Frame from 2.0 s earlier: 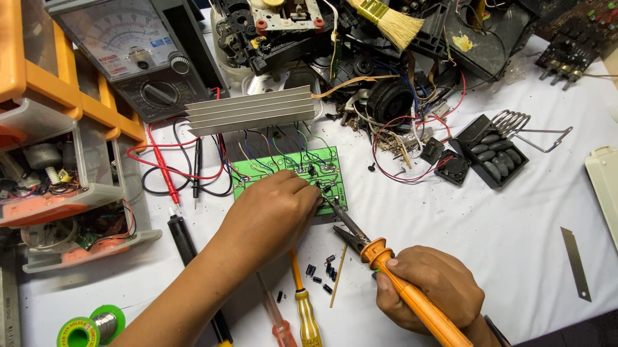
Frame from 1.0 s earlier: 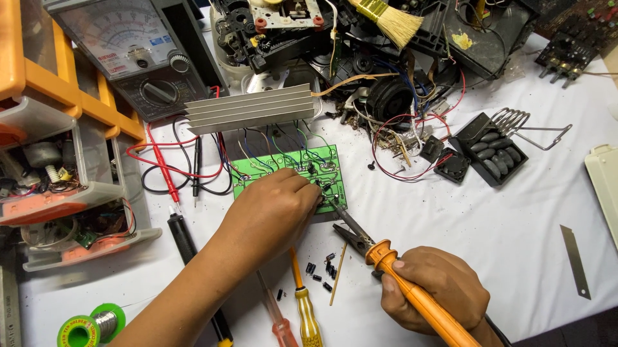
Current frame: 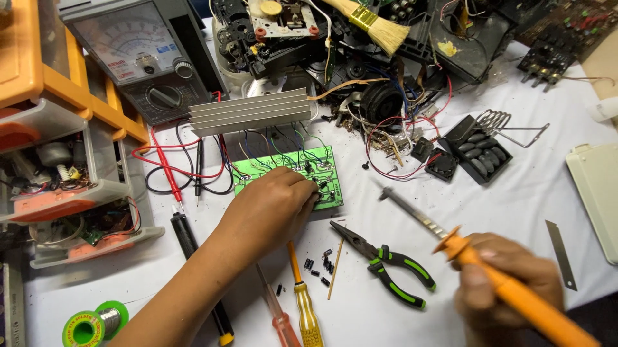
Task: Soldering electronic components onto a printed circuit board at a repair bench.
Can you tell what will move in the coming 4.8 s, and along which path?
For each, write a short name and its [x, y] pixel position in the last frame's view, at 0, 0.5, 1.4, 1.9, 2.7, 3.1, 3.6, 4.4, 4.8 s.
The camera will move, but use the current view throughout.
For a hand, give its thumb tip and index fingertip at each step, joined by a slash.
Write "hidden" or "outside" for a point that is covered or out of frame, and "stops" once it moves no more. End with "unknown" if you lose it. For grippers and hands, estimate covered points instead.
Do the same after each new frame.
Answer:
orange soldering iron: [488, 272] outside [612, 138] [595, 156] [586, 151] stops
left hand: [313, 195]/[298, 205] [311, 198]/[300, 206] [313, 197]/[299, 207] [312, 195]/[304, 202] [315, 199]/[318, 190] stops
right hand: [474, 264]/[487, 256] outside [607, 121]/[617, 128] [580, 158]/[580, 153] [344, 206]/[340, 190] [344, 205]/[341, 185] stops

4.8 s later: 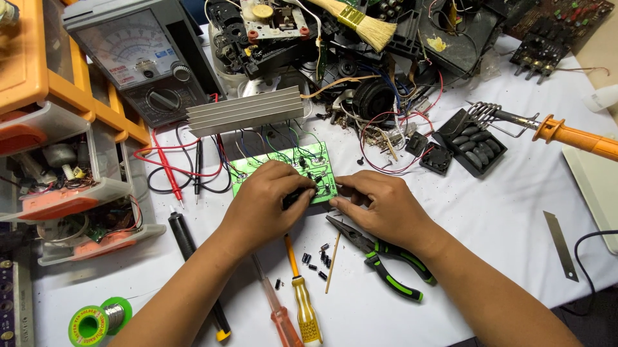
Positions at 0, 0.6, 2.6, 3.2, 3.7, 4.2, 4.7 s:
orange soldering iron: [571, 136] [571, 136] outside [411, 253] [398, 244] stops
left hand: [311, 192]/[313, 185] [311, 205]/[308, 188] stops
right hand: [336, 198]/[334, 179] [365, 184]/[363, 165] outside/[611, 224] [412, 254]/[422, 241] [397, 245]/[409, 234] stops

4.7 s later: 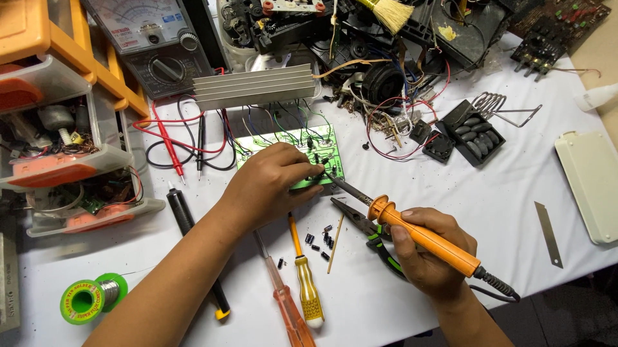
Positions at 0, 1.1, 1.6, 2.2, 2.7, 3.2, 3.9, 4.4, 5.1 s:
orange soldering iron: [404, 226] [397, 231] [395, 233] [393, 233] [394, 233] [396, 234] [416, 238] [443, 240] [497, 196]
right hand: [401, 227]/[411, 217] [392, 232]/[398, 224] [390, 233]/[396, 226] [389, 232]/[396, 226] [391, 233]/[397, 226] [391, 233]/[398, 227] [411, 238]/[420, 232] [440, 239]/[451, 231] [502, 195]/[507, 188]

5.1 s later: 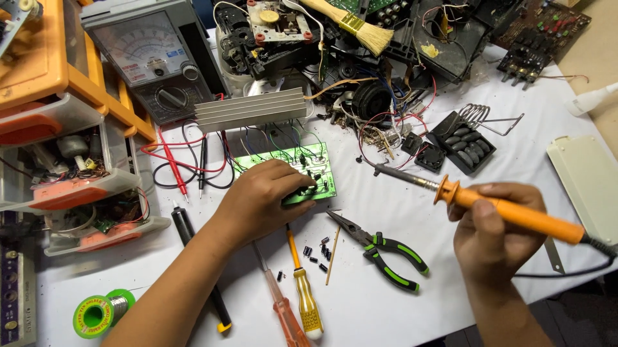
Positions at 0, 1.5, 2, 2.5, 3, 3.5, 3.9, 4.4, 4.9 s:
orange soldering iron: [480, 202] [386, 174] [381, 177] [376, 177] stops
green circuit board with heat sink: [285, 173] [267, 185] stops
left hand: [314, 202]/[311, 185] [283, 216]/[286, 205] stops
right hand: [483, 201]/[490, 194] [382, 169]/[381, 169] [378, 175]/[376, 170] [373, 176]/[371, 171] stops

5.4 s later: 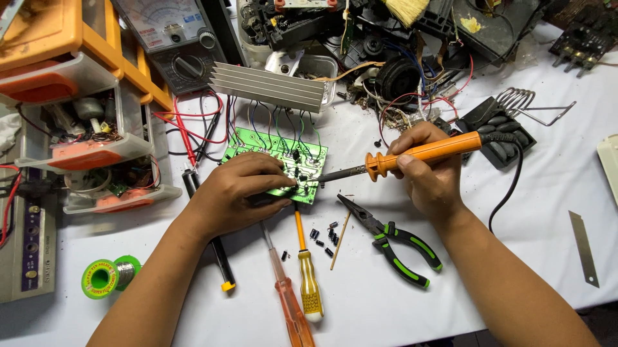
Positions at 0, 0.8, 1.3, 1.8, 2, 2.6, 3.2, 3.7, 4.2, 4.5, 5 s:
orange soldering iron: [403, 160] [422, 157] [424, 156] [425, 155] [425, 155] outside outside [613, 124] stops
green circuit board with heat sink: [274, 164] [274, 163] [274, 163] [275, 163] [274, 163] [272, 166] [272, 164] [290, 159] stops
left hand: [290, 197]/[291, 184] [288, 198]/[291, 185] [289, 198]/[291, 185] [288, 197]/[291, 184] [288, 197]/[292, 184] [288, 202]/[294, 186] [290, 203]/[295, 183] [314, 194]/[314, 172] [312, 194]/[310, 163] [233, 203]/[224, 171] [217, 229]/[212, 199]
right hand: [402, 156]/[400, 153] [421, 154]/[420, 149] [422, 153]/[422, 148] [422, 152]/[423, 149] [423, 152]/[423, 149] outside outside [617, 115]/outside outside [608, 190]/[603, 169] [378, 267]/[384, 215]

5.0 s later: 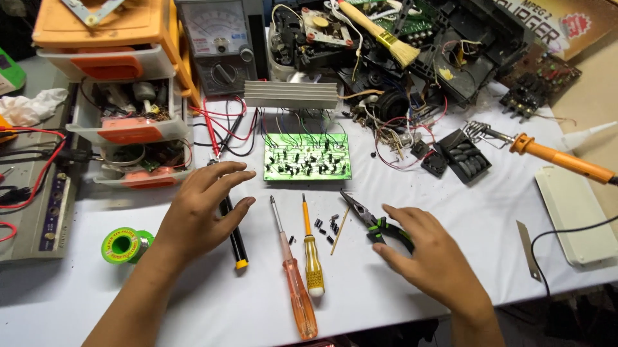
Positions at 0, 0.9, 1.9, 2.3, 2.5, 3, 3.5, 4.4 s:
green and black pliers: [378, 228] [412, 223] [408, 218] stops
left hand: [250, 201]/[251, 173] [243, 209]/[247, 189] [247, 209]/[255, 183] [246, 206]/[256, 186] [238, 197]/[246, 183] [226, 199]/[249, 192] [228, 186]/[241, 165] [237, 190]/[248, 177]
right hand: [377, 247]/[383, 206] [405, 235]/[409, 211] [360, 162]/[364, 150] [368, 161]/[365, 150] [382, 155]/[381, 148] [364, 172]/[361, 163] [332, 214]/[335, 207] [325, 215]/[330, 213]

